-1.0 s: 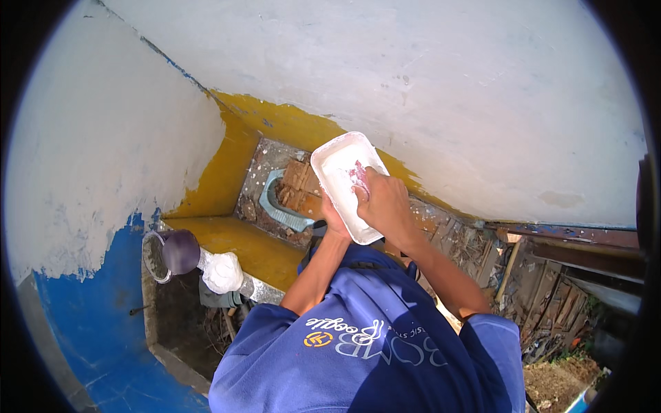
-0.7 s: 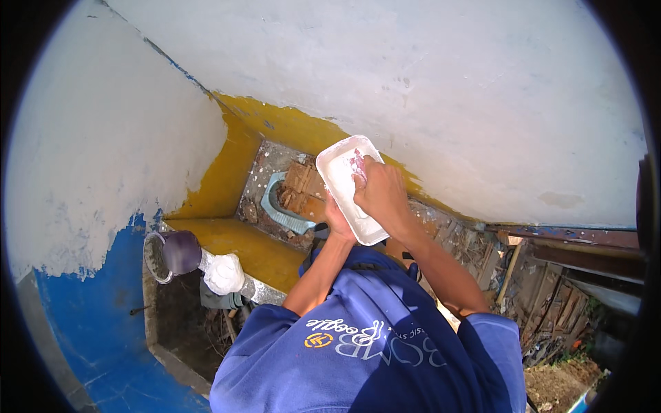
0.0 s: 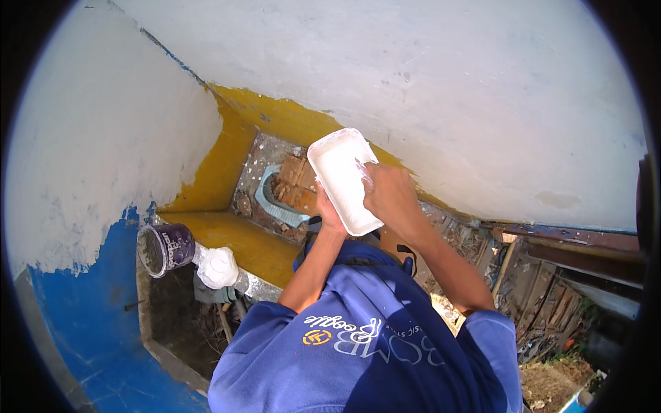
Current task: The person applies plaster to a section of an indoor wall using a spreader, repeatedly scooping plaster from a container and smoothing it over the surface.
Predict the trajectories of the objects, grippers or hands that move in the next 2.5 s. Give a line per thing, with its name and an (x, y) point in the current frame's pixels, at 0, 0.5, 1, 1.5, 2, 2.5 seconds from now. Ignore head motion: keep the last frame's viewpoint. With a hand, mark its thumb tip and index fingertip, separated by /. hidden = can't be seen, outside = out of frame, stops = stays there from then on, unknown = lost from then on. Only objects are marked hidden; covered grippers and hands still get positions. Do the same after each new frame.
white rectangular plaster tray: (345, 182) (347, 180) (346, 181) (347, 184) (350, 187) (353, 198)
pink plaster spreader: (366, 168) (351, 177) (348, 172) (392, 172) (398, 173) (401, 148)
left hand: (317, 178)/(344, 160) (316, 176)/(342, 158) (316, 176)/(340, 157) (311, 182)/(338, 157) (313, 187)/(343, 160) (318, 193)/(345, 172)
right hand: (365, 181)/(366, 176) (352, 187)/(358, 183) (352, 179)/(357, 177) (389, 170)/(387, 164) (400, 169)/(397, 164) (407, 144)/(406, 136)

